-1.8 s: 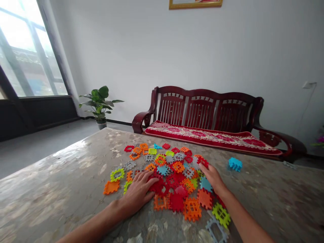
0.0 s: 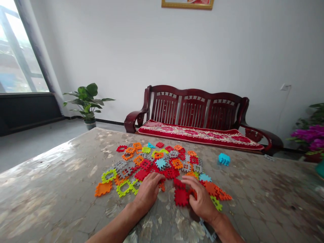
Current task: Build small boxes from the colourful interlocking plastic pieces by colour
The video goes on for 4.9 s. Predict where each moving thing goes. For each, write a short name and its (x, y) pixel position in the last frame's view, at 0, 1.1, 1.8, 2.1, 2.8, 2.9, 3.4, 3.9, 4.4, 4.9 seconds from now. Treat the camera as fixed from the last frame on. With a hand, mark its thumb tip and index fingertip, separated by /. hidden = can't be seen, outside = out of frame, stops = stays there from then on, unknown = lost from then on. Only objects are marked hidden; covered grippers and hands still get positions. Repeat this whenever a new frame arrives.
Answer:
solid red square piece: (179, 184) (181, 187) (177, 191) (176, 192) (177, 191) (177, 192) stops
red open frame piece: hidden hidden hidden hidden hidden hidden hidden hidden (201, 173) (223, 174)
left hand: (157, 185)/(166, 182) (160, 184)/(162, 175) (160, 176)/(160, 174) (164, 178)/(164, 183) (166, 193)/(170, 185) (166, 196)/(170, 184) (166, 195)/(172, 184) (159, 183)/(164, 181) (156, 178)/(159, 176) (155, 178)/(158, 178)
right hand: (193, 197)/(180, 183) (185, 192)/(182, 178) (181, 202)/(177, 181) (179, 198)/(176, 175) (176, 203)/(175, 179) (177, 204)/(176, 178) (181, 202)/(177, 180) (180, 203)/(175, 181) (201, 181)/(199, 166) (224, 178)/(222, 167)

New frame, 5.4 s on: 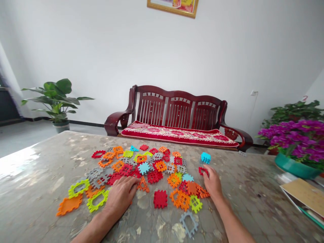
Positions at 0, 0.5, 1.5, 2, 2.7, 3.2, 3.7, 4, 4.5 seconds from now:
solid red square piece: (159, 199) (159, 199) (159, 199) (159, 199) (159, 199) (159, 198) (189, 166) (205, 167) (204, 170)
solid red square piece: (160, 198) (160, 198) (204, 170) (204, 171) (202, 171) (202, 171) (202, 171) (202, 171) hidden
right hand: (205, 173)/(202, 166) (187, 177)/(181, 169) (204, 172)/(204, 164) (205, 175)/(204, 165) (197, 174)/(194, 166) (159, 208)/(156, 189) (190, 172)/(191, 161) (207, 170)/(209, 160) (205, 173)/(209, 163)

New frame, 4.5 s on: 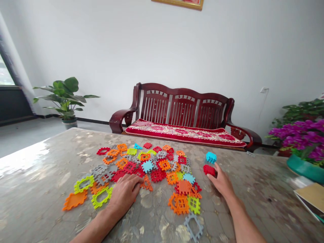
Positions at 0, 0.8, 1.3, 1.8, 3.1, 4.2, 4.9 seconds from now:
red window piece: hidden hidden (173, 196) (173, 196) (173, 196) (187, 176) (190, 172)
solid orange square piece: (184, 186) (184, 186) (184, 186) (184, 186) (179, 178) stops
right hand: (209, 173)/(214, 162) (211, 176)/(206, 169) (190, 182)/(185, 177) (196, 192)/(189, 180) (187, 181)/(184, 178) (190, 180)/(189, 178) (190, 176)/(191, 164)

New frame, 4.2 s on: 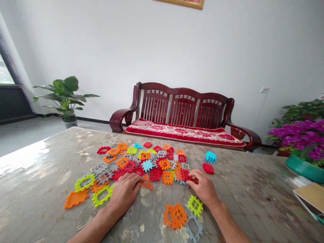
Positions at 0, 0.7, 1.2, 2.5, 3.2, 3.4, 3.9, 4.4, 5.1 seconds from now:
red window piece: (187, 175) (190, 171) (211, 166) (209, 169) stops
right hand: (190, 179)/(189, 177) (190, 175)/(191, 163) (211, 167)/(214, 159) (213, 172)/(213, 161) (209, 158)/(209, 151) (211, 160)/(209, 151) (212, 162)/(209, 149) (213, 162)/(209, 148) (211, 174)/(209, 160)

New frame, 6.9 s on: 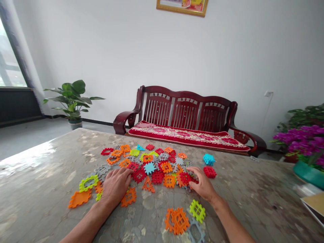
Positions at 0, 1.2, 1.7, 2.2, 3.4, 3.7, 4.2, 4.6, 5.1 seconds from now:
red lattice piece: (185, 178) (212, 169) (210, 171) (210, 171) (210, 171) (210, 171) hidden hidden hidden
red window piece: hidden hidden hidden hidden (185, 175) (185, 176) (204, 167) (213, 168) (210, 170)
right hand: (193, 183)/(186, 171) (213, 172)/(214, 162) (208, 174)/(213, 162) (187, 176)/(183, 171) (187, 178)/(185, 169) (187, 180)/(184, 168) (201, 170)/(203, 159) (215, 171)/(216, 160) (205, 172)/(218, 162)

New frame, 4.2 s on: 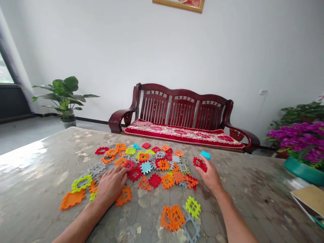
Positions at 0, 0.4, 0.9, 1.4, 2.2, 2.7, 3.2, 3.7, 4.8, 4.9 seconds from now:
red window piece: (200, 164) (208, 165) (206, 167) (204, 167) (201, 168) (201, 168) (201, 168) (201, 168) hidden hidden
red arch frame piece: hidden hidden hidden hidden hidden (168, 155) (168, 153) (205, 159) (206, 166) (206, 167)
right hand: (198, 167)/(199, 156) (211, 168)/(212, 157) (201, 169)/(213, 159) (201, 168)/(210, 158) (196, 164)/(196, 157) (169, 159)/(170, 155) (170, 157)/(171, 150) (203, 160)/(211, 152) (205, 171)/(216, 161) (207, 169)/(218, 161)

